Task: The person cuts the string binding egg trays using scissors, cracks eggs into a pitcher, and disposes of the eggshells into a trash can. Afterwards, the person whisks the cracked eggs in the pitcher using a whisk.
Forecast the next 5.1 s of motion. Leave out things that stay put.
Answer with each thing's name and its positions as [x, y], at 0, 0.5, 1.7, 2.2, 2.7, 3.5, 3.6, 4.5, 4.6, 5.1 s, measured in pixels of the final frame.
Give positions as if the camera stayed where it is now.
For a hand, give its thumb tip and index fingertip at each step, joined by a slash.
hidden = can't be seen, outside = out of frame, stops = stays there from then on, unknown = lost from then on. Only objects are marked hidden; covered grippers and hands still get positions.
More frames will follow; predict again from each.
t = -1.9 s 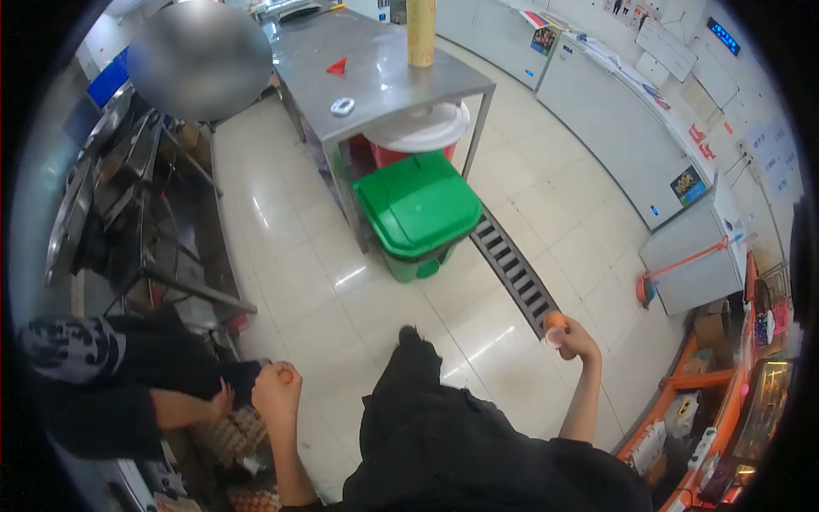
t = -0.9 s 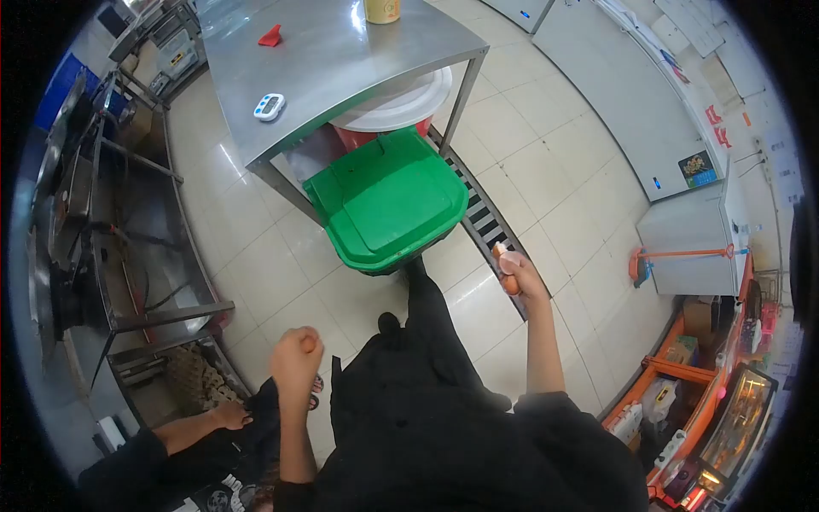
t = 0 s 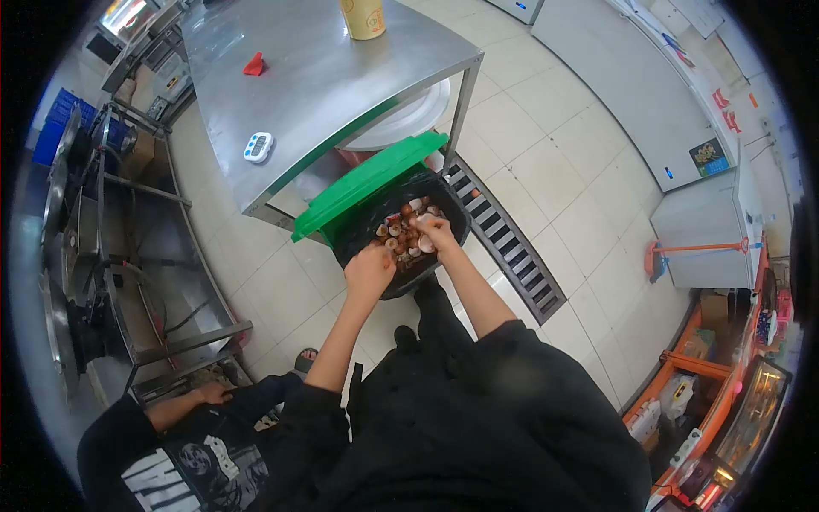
brown eggshells: [425, 238] [445, 225] hidden hidden hidden hidden hidden hidden hidden hidden
brown eggshell half: [476, 193] [476, 193] [476, 193] [476, 193] [476, 192] [478, 205] [489, 210] hidden hidden hidden
green trash can lid: [369, 183] [369, 183] [375, 177] [370, 210] [363, 181] [356, 191] [359, 203] [364, 216] stops
left hand: [390, 259]/[386, 259] [395, 225]/[391, 214] [318, 203]/[338, 188] [332, 224]/[340, 236] [370, 175]/[370, 190] [369, 162]/[368, 188] [368, 161]/[367, 188] [408, 322]/[416, 319] [435, 363]/[435, 359] [540, 414]/[543, 412]
right hand: [413, 219]/[426, 219] [462, 201]/[458, 200] [519, 333]/[518, 334] [509, 194]/[509, 194] [479, 195]/[482, 190] [479, 201]/[480, 202] [490, 203]/[491, 208] [506, 202]/[503, 208] [490, 205]/[490, 210] [394, 341]/[391, 338]

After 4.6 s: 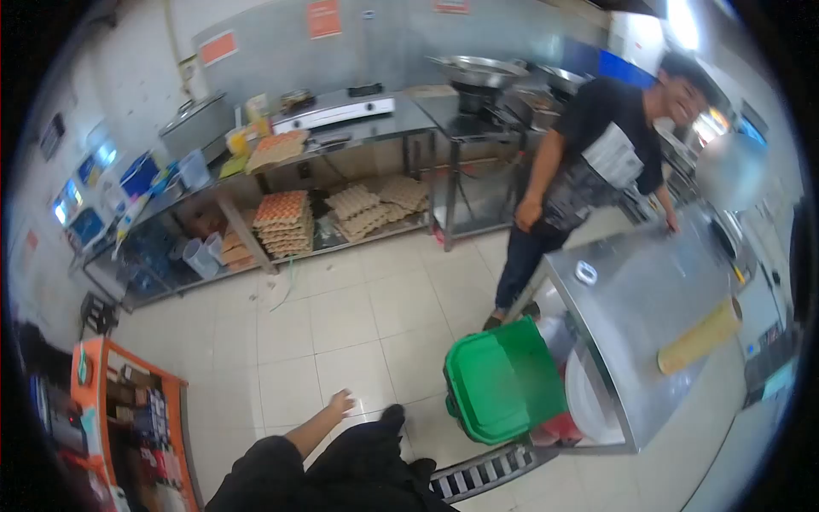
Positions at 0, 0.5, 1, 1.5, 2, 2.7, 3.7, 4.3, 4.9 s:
green cloth: [234, 165] [234, 165] [234, 165] [230, 173] [223, 185] [217, 174] [217, 178] stops
metal whisk: hidden hidden [232, 129] [232, 129] [232, 129] [232, 129] [218, 116] [213, 108] [212, 101]
left hand: [348, 384]/[351, 388] [245, 440]/[244, 444] [223, 385]/[225, 387] [226, 317]/[228, 322] [201, 227]/[202, 230] [205, 169]/[214, 166] [208, 179]/[205, 173] [217, 174]/[213, 169] [217, 174]/[213, 169]
right hand: [469, 497]/[464, 495] [384, 362]/[388, 362] [263, 280]/[266, 279] [215, 180]/[222, 170] [214, 176]/[219, 176] [209, 165]/[208, 163] [216, 111]/[224, 112] [211, 105]/[219, 104] [209, 97]/[218, 96]

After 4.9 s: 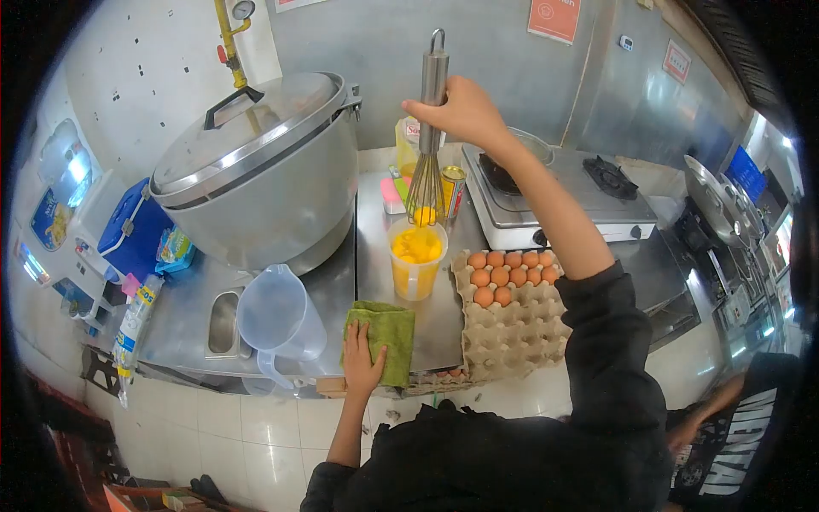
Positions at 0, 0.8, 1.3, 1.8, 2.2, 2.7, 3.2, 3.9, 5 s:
metal whisk: [430, 134] [429, 128] [432, 150] [446, 134] [456, 154] [471, 184] [462, 188] [467, 186] [467, 193]
right hand: [408, 105]/[442, 114] [407, 97]/[439, 106] [420, 115]/[443, 127] [441, 96]/[455, 118] [450, 123]/[461, 142] [458, 156]/[469, 175] [447, 164]/[459, 178] [451, 161]/[458, 179] [453, 174]/[472, 192]

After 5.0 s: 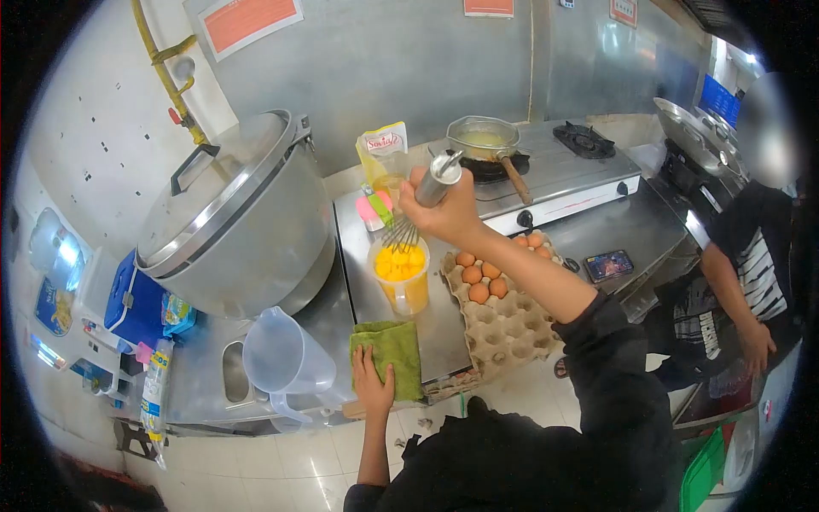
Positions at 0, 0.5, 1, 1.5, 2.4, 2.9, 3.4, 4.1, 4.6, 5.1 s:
metal whisk: [420, 205] [418, 207] [421, 217] [421, 227] [587, 187] [507, 322] [515, 310] stops
plastic pitcher of cracked eggs: [402, 275] [402, 275] [402, 275] [402, 275] [402, 275] [402, 275] [402, 275] [402, 275] [402, 277] [412, 294]
right hand: [402, 188]/[426, 201] [402, 188]/[425, 201] [403, 192]/[425, 210] [404, 194]/[428, 214] [559, 169]/[569, 186] [495, 337]/[495, 327] [499, 323]/[496, 317] [441, 336]/[439, 321] [421, 295]/[411, 309] [458, 304]/[448, 325]

